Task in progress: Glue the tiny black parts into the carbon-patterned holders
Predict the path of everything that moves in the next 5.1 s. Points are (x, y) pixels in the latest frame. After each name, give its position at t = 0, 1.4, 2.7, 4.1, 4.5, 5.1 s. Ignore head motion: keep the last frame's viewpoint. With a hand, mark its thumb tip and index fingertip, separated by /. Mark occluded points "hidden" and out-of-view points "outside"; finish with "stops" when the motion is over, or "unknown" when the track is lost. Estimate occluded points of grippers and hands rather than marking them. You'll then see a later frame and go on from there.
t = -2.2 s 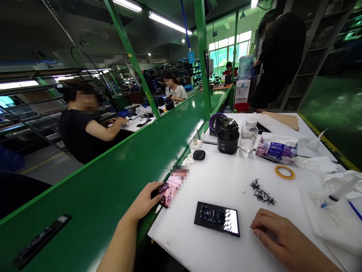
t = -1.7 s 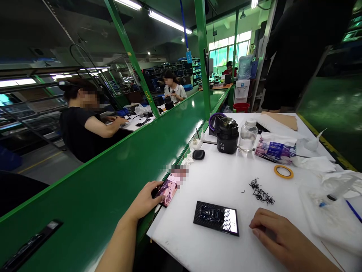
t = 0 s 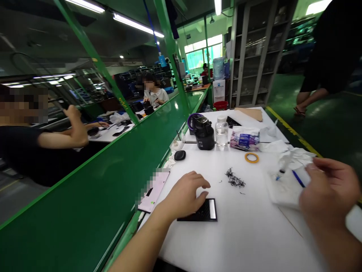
black carbon-patterned holder: (201, 211) (201, 211) (193, 210) (192, 215) (189, 214) (189, 212)
glue syringe with blue tip: (284, 165) (284, 165) (284, 165) hidden (285, 168) (211, 193)
tiny black part: hidden (233, 187) (177, 210) (182, 209) (181, 210) (177, 210)
left hand: (208, 193)/(212, 191) (227, 184)/(230, 189) (174, 213)/(177, 211) (178, 208)/(182, 210) (179, 209)/(182, 213) (174, 209)/(177, 215)
right hand: (308, 166)/(307, 159) (235, 188)/(234, 192) (213, 224)/(200, 200) (247, 195)/(242, 182) (281, 164)/(283, 160) (218, 175)/(211, 205)

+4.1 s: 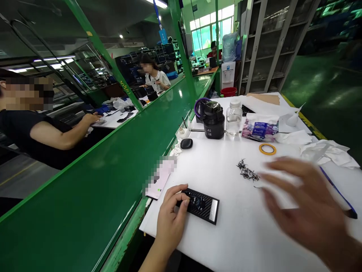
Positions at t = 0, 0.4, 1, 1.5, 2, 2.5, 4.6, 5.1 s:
black carbon-patterned holder: (199, 205) (192, 205) (190, 202) (191, 200) (192, 200) (194, 200) (203, 200) (205, 206)
glue syringe with blue tip: hidden (312, 161) (225, 185) (219, 188) (217, 190) (217, 191) hidden (327, 173)
tiny black part: (189, 199) (189, 201) (184, 200) (185, 202) (185, 204) (186, 206) hidden (199, 200)
left hand: (185, 198)/(189, 200) (186, 199)/(189, 203) (181, 199)/(184, 205) (184, 201)/(185, 204) (184, 202)/(185, 206) (183, 203)/(184, 207) (193, 202)/(194, 200) (195, 202)/(198, 203)
right hand: (267, 190)/(263, 176) (308, 157)/(311, 152) (234, 166)/(223, 199) (221, 171)/(218, 199) (217, 174)/(216, 201) (216, 177)/(215, 203) (356, 167)/outside (211, 227)/(205, 198)

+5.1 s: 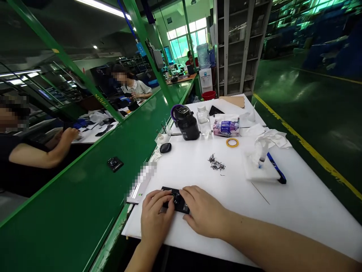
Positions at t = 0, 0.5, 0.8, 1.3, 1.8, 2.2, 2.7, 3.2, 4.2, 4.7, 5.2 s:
black carbon-patterned holder: (115, 164) (115, 164) (115, 164) (115, 164) (115, 164) (115, 164) (115, 164) (115, 164) (115, 164) (166, 160) (197, 158)
glue syringe with blue tip: (264, 155) (264, 155) (264, 155) (264, 155) (264, 155) (264, 155) (264, 155) (264, 155) (264, 155) (264, 155) (260, 147)
left hand: (170, 199)/(173, 200) (172, 200)/(174, 202) (171, 196)/(166, 183) (170, 196)/(167, 183) (170, 196)/(166, 182) (169, 194)/(166, 179) (171, 196)/(169, 182) (167, 193)/(168, 178) (23, 264)/(27, 240) unknown
right hand: (183, 218)/(178, 194) (185, 216)/(176, 199) (186, 215)/(177, 198) (187, 215)/(176, 200) (188, 215)/(177, 202) (188, 213)/(177, 201) (187, 214)/(178, 203) (188, 214)/(177, 203) (195, 218)/(185, 207) (194, 208)/(197, 201) (241, 145)/(242, 144)

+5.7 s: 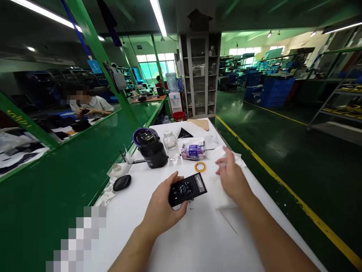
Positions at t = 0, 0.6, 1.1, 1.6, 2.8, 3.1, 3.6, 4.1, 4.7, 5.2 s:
black carbon-patterned holder: (187, 190) (205, 204) (205, 204) (205, 205) (205, 205) (205, 205) (203, 205) (184, 238) (180, 236) (173, 234)
glue syringe with blue tip: (221, 166) (224, 179) (230, 182) (228, 183) (229, 182) (229, 182) (228, 174) (214, 167) (219, 167) (219, 167)
tiny black part: hidden hidden hidden hidden hidden hidden hidden hidden (194, 197) (164, 175)
left hand: (183, 200)/(179, 173) (200, 216)/(197, 183) (202, 217)/(199, 186) (202, 217)/(199, 186) (203, 217)/(200, 188) (203, 216)/(201, 188) (196, 216)/(198, 189) (171, 246)/(187, 218) (195, 208)/(197, 213) (163, 175)/(164, 174)
right hand: (222, 167)/(221, 151) (245, 157)/(225, 172) (242, 161)/(233, 187) (236, 164)/(229, 189) (236, 163)/(231, 189) (235, 163)/(230, 189) (228, 172)/(218, 179) (211, 164)/(211, 161) (204, 190)/(200, 193) (198, 246)/(187, 230)

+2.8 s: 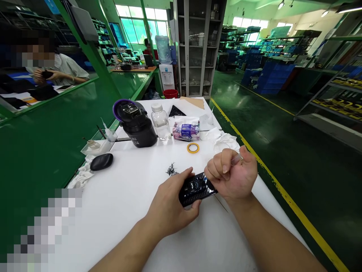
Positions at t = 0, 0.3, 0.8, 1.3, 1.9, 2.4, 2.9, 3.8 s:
black carbon-patterned holder: (197, 188) (198, 188) (195, 187) (172, 219) (169, 218) (161, 216) (163, 208) (163, 208)
glue syringe with blue tip: (227, 165) (227, 165) (227, 157) (209, 148) (214, 150) stops
tiny black part: hidden hidden hidden hidden (185, 179) (150, 156) (177, 178) (177, 179)
left hand: (194, 199)/(193, 170) (194, 198)/(193, 170) (187, 198)/(190, 171) (158, 228)/(177, 200) (185, 190)/(187, 195) (149, 156)/(150, 155) (176, 174)/(177, 176) (174, 181)/(175, 183)
right hand: (240, 144)/(232, 173) (240, 144)/(231, 173) (231, 153)/(216, 162) (206, 145)/(206, 142) (197, 173)/(192, 175) (188, 227)/(176, 212) (179, 177)/(179, 181) (179, 183)/(181, 186)

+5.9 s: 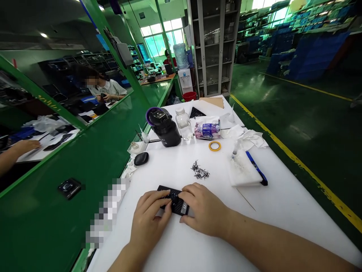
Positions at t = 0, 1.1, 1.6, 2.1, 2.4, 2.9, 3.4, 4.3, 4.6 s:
left hand: (168, 203)/(172, 202) (169, 196)/(168, 186) (170, 195)/(161, 178) (167, 192)/(160, 176) (169, 195)/(162, 178) (167, 195)/(162, 179) (167, 196)/(164, 180) (166, 196)/(163, 179) (163, 212)/(174, 184)
right hand: (180, 221)/(178, 201) (184, 215)/(173, 200) (184, 219)/(174, 202) (185, 216)/(173, 201) (185, 216)/(173, 202) (186, 215)/(174, 202) (186, 216)/(174, 202) (187, 219)/(176, 201) (188, 218)/(174, 203)

